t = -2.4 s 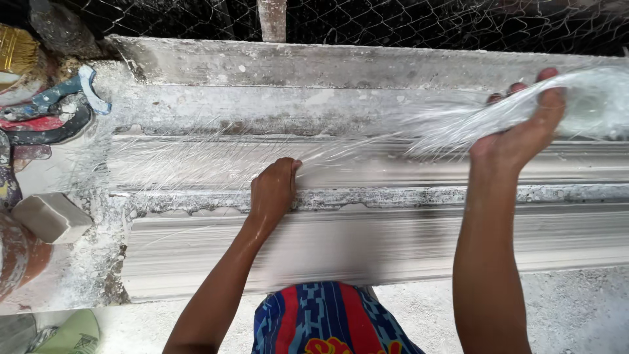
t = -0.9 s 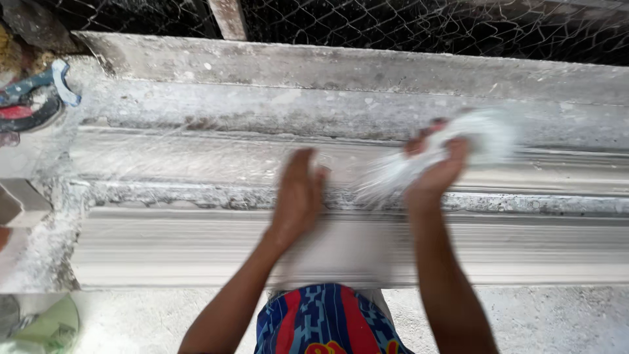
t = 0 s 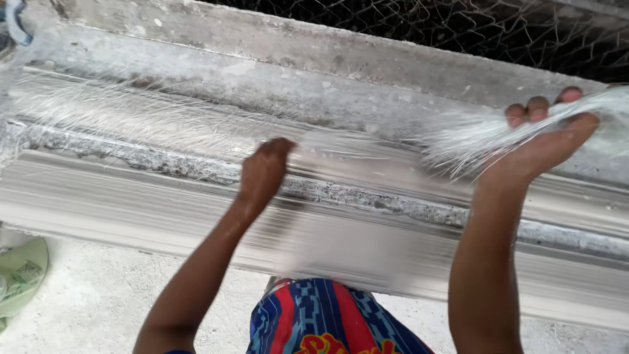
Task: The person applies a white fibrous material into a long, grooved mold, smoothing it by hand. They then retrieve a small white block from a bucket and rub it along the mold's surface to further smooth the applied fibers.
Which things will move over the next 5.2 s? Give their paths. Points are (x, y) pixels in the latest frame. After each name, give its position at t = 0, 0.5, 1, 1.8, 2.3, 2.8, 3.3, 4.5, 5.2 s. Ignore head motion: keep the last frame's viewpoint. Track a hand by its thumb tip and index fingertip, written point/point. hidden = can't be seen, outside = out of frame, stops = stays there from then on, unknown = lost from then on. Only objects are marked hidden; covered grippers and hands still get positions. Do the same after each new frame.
bundle of white fiberglass strands: (550, 123) (558, 137) (562, 156) (624, 165) outside outside outside outside outside
left hand: (280, 148)/(289, 147) (303, 160)/(307, 156) (336, 167)/(340, 169) (352, 162)/(338, 147) (346, 159)/(332, 157) (385, 170)/(386, 169) (438, 192)/(434, 194) (498, 200)/(492, 199) (481, 200)/(464, 199)
right hand: (598, 113)/(569, 100) (594, 132)/(557, 115) (577, 162)/(544, 133) outside outside outside outside outside outside

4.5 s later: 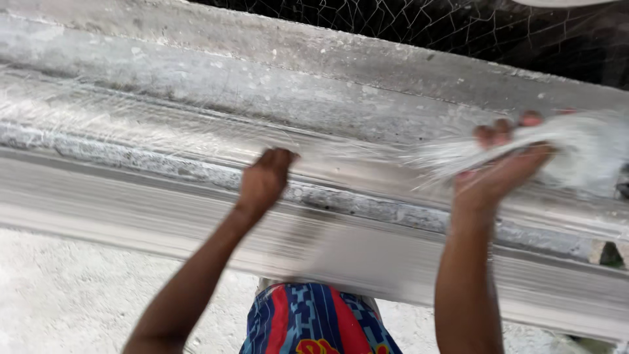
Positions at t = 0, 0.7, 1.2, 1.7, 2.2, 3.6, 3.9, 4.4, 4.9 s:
bundle of white fiberglass strands: (536, 143) (585, 133) (610, 152) (589, 168) (582, 175) outside (616, 207) outside outside
left hand: (289, 161)/(289, 161) (287, 164)/(277, 165) (326, 166)/(330, 163) (365, 177)/(364, 182) (423, 206)/(427, 204) (394, 182)/(379, 165) (487, 230)/(483, 235) (516, 233)/(503, 209) (410, 185)/(392, 181)
right hand: (565, 143)/(528, 128) (623, 137)/(589, 119) outside/(597, 136) (611, 165)/(572, 149) (583, 174)/(576, 148) outside (616, 199)/(613, 181) outside/(628, 181) outside

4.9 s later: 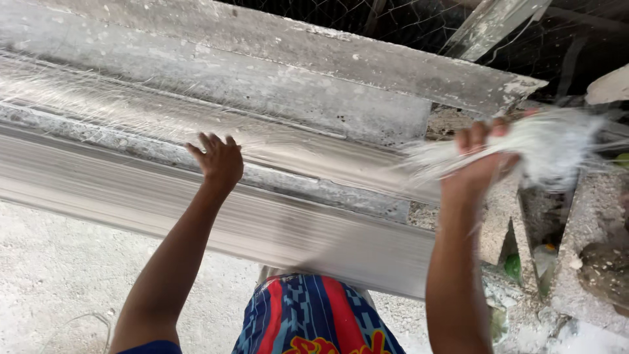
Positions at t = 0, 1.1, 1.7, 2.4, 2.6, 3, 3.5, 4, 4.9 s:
bundle of white fiberglass strands: (516, 141) (569, 144) (600, 175) outside (516, 187) outside outside outside outside
left hand: (242, 141)/(231, 139) (348, 169)/(347, 174) (361, 175)/(359, 178) (361, 178)/(349, 176) (426, 211)/(417, 218) (395, 185)/(382, 165) (408, 185)/(394, 184) (464, 188)/(451, 191) (450, 187)/(438, 173)
right hand: (531, 139)/(526, 111) (572, 152)/(543, 131) (620, 186)/(595, 156) outside/(628, 175) (511, 186)/(499, 170) outside/(616, 187) outside outside outside

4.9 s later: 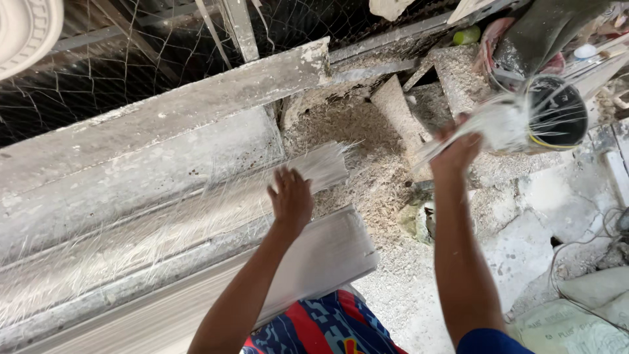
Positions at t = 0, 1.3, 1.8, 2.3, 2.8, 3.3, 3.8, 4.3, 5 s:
bundle of white fiberglass strands: (488, 123) (503, 117) (432, 144) (401, 101) (348, 109) (239, 158) outside outside outside
left hand: (309, 170)/(295, 164) (301, 184)/(298, 183) (316, 180)/(304, 162) (245, 202)/(250, 202) (128, 245)/(124, 238) outside outside outside outside
right hand: (479, 116)/(464, 111) (501, 107)/(488, 104) (422, 131)/(413, 128) (393, 95)/(380, 101) (336, 95)/(330, 82) (232, 153)/(226, 143) outside outside outside

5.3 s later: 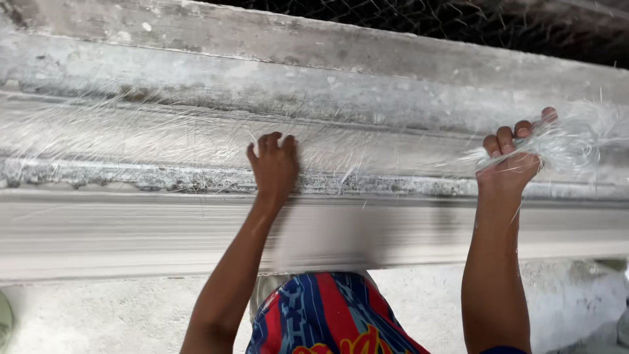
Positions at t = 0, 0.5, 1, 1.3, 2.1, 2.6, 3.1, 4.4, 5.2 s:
bundle of white fiberglass strands: (545, 146) (567, 165) (483, 152) (572, 109) (494, 106) (360, 108) (394, 98) outside outside
left hand: (293, 144)/(291, 139) (425, 128)/(422, 125) (442, 173)/(433, 168) (413, 148)/(408, 147) (307, 134)/(302, 129) (263, 155)/(269, 153) (125, 128)/(113, 109) outside outside
right hand: (545, 129)/(545, 117) (573, 149)/(576, 134) (503, 145)/(484, 119) (591, 100)/(590, 80) (497, 98)/(494, 79) (347, 94)/(345, 75) (376, 83)/(381, 60) outside outside

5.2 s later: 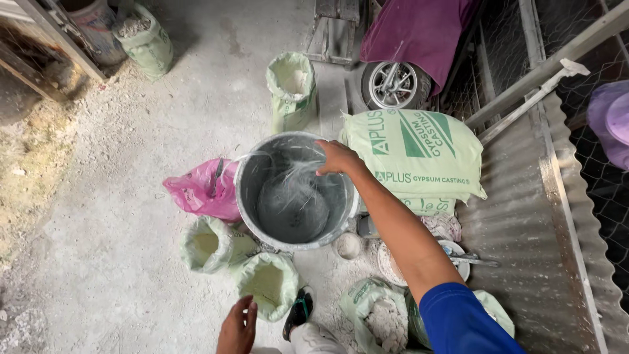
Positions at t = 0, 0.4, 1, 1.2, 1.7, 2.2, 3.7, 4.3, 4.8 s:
left hand: (254, 304)/(251, 297) (278, 287)/(279, 269) outside outside outside outside outside outside outside
right hand: (319, 173)/(318, 141) (311, 209)/(312, 206) outside outside outside outside outside outside outside

